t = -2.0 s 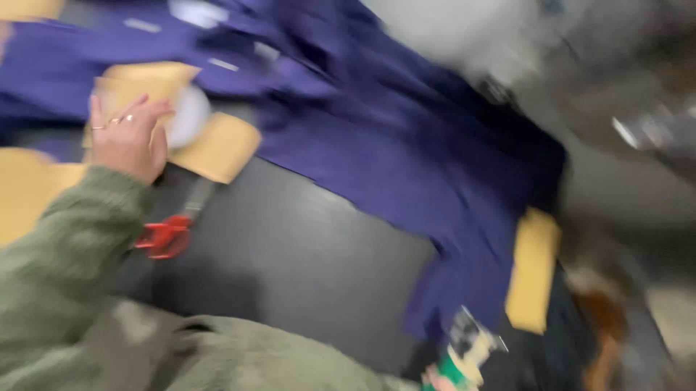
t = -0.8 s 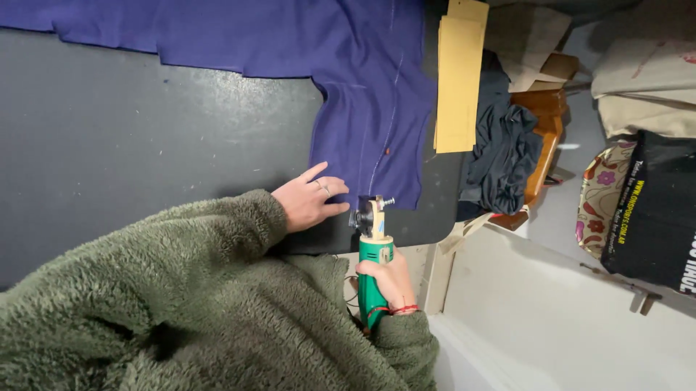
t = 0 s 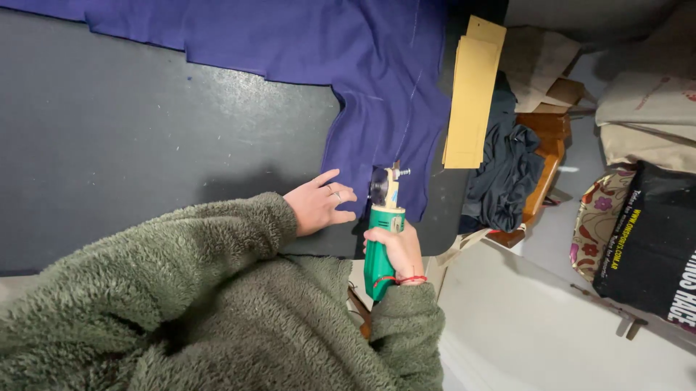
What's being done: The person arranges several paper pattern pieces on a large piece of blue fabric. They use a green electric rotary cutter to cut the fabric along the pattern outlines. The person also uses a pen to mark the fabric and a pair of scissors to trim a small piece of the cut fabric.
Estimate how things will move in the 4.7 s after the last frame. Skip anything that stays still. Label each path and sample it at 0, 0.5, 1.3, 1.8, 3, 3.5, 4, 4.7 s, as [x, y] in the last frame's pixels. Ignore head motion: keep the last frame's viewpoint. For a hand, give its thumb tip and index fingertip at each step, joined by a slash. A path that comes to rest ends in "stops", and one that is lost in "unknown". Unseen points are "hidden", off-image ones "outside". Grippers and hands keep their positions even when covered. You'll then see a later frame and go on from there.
green electric rotary cutter: [384, 229] [385, 197] [390, 141] [414, 118] [377, 127] hidden hidden [238, 203]
small blue fabric piece: hidden hidden hidden hidden [322, 168] [283, 117] hidden hidden
left hand: [333, 219]/[351, 216] [334, 215]/[349, 206] [327, 219]/[343, 209] [314, 213]/[335, 212] [324, 192]/[332, 181] [275, 130]/[273, 101] outside [320, 159]/[322, 151]
right hand: [370, 233]/[375, 224] [373, 201]/[376, 197] [385, 151]/[388, 149] [429, 153]/[413, 129] [389, 166]/[383, 125] unknown

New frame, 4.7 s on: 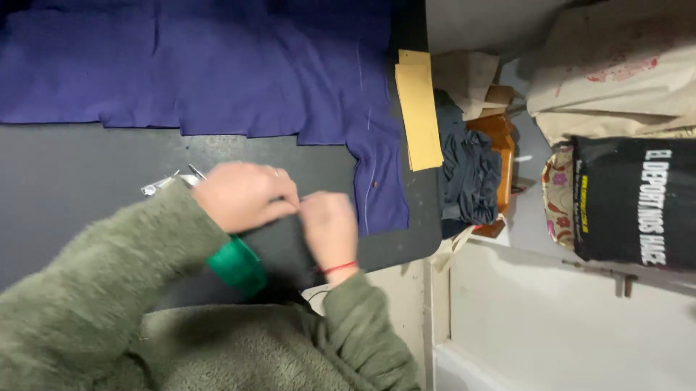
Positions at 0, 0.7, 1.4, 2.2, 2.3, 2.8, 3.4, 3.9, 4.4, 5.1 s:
large blue fabric: [261, 71] [265, 86] [275, 100] [293, 118] [270, 178] stops
small rectangular paper pattern: outside outside outside outside outside outside outside outside outside [330, 235]
blue and white pen: hidden hidden [382, 211] [399, 218] stops
left hand: [291, 211]/[292, 205] [335, 214]/[343, 208] [332, 215]/[335, 201] [346, 232]/[353, 208] [344, 241]/[348, 196] [349, 267]/[357, 226] [273, 284]/[277, 275] outside outside [288, 312]/[299, 304]
right hand: [300, 211]/[303, 208] [407, 204]/[405, 189] [375, 232]/[382, 237] [350, 235]/[365, 200] [352, 230]/[373, 195] [360, 191]/[373, 186] [330, 235]/[336, 230] [209, 252]/[209, 241] [176, 259]/[178, 246] [322, 256]/[332, 239]

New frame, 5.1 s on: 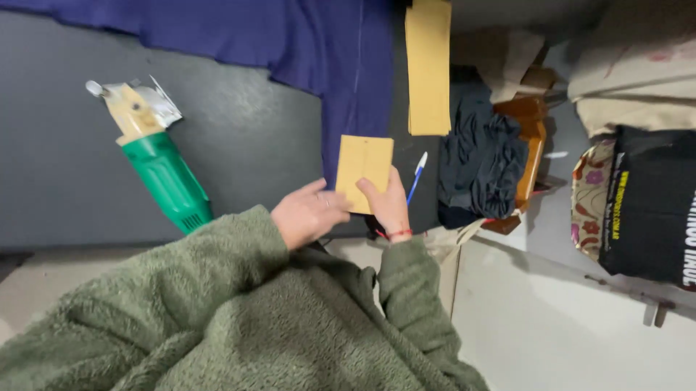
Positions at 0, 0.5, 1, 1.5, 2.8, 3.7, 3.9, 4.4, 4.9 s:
small rectangular paper pattern: [363, 174] [355, 173] [349, 178] [348, 175] [334, 171] stops
left hand: [328, 225]/[339, 218] [317, 201]/[325, 174] [326, 207]/[334, 160] [329, 214]/[340, 168] [329, 213]/[338, 169] [329, 210]/[339, 167] [328, 210]/[337, 166] [341, 205]/[344, 161] [341, 202]/[340, 167]
right hand: [365, 177]/[376, 163] [367, 186]/[381, 161] [361, 195]/[373, 175] [365, 183]/[370, 175] [356, 141]/[365, 130] [345, 144]/[348, 129] [365, 137]/[370, 123] [374, 143]/[377, 142] [331, 129]/[330, 117]

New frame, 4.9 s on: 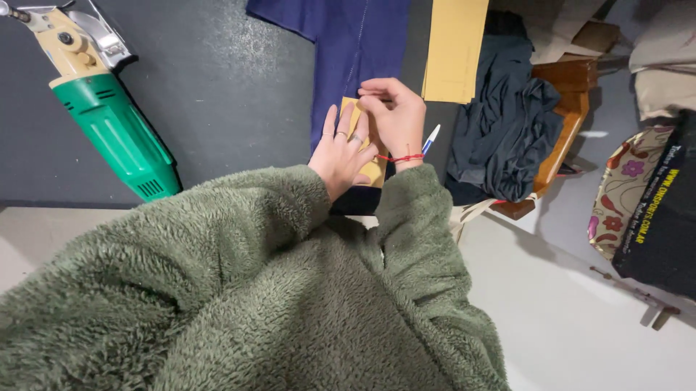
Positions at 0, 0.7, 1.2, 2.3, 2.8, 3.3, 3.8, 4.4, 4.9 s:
green electric rotary cutter: [98, 104] [98, 104] [98, 104] [98, 104] [98, 104] [98, 104] [98, 104] [98, 104] [207, 99]
small rectangular paper pattern: [364, 141] [364, 141] [364, 141] [364, 141] [364, 141] [364, 141] [364, 141] [428, 123] [299, 103]
small reddish tailor's chalk: hidden hidden [393, 102] hidden hidden hidden hidden hidden [449, 163]
left hand: [365, 180]/[369, 141] [366, 180]/[370, 140] [363, 184]/[374, 135] [370, 202]/[374, 175] [361, 188]/[374, 166] [316, 131]/[331, 128] [238, 175]/[251, 166] [218, 156]/[230, 149] [177, 145]/[186, 142]
right hand: [365, 98]/[365, 84] [351, 94]/[354, 82] [395, 104]/[398, 96] [332, 116]/[339, 102] [411, 137]/[415, 132] [409, 160]/[417, 153] [422, 128]/[450, 110] [411, 133]/[431, 121] [201, 128]/[231, 76]

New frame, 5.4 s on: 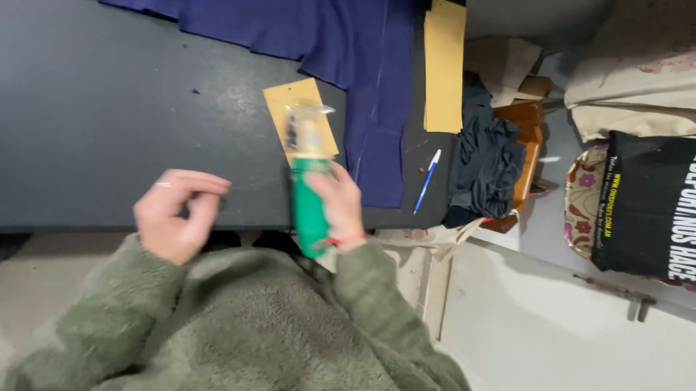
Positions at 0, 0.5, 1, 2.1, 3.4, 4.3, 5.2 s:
green electric rotary cutter: [311, 179] [371, 277] [371, 277] [355, 233] [340, 227] [352, 183] [152, 245]
left hand: [212, 192]/[220, 190] [336, 212]/[345, 199] [340, 208]/[340, 203] [337, 211]/[337, 207] [306, 201]/[310, 199] [333, 242]/[340, 219] [334, 241]/[336, 224]
right hand: [312, 178]/[312, 159] [353, 279]/[365, 262] [352, 271]/[371, 261] [352, 228]/[370, 221] [367, 225]/[373, 204] [425, 173]/[418, 135] [384, 159]/[372, 127]

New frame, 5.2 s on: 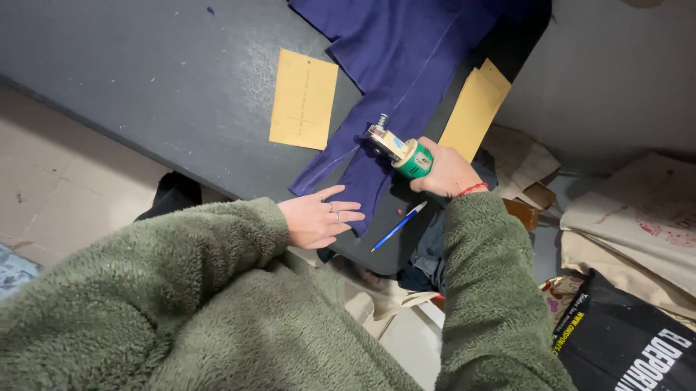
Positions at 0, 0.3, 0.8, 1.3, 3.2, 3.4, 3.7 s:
green electric rotary cutter: [407, 155] [389, 152] [367, 165] [397, 214] hidden hidden hidden
narrow blue fabric scrap: hidden hidden [334, 160] [302, 199] hidden hidden hidden
rectangular blue fabric piece: [362, 190] [361, 203] [359, 210] [359, 210] hidden [319, 153] outside
left hand: [331, 241]/[340, 226] [329, 241]/[336, 231] [322, 190]/[337, 179] [288, 206]/[295, 204] outside unknown
right hand: [413, 187]/[415, 154] [405, 179]/[407, 146] [396, 177]/[400, 142] [406, 195]/[420, 159] unknown

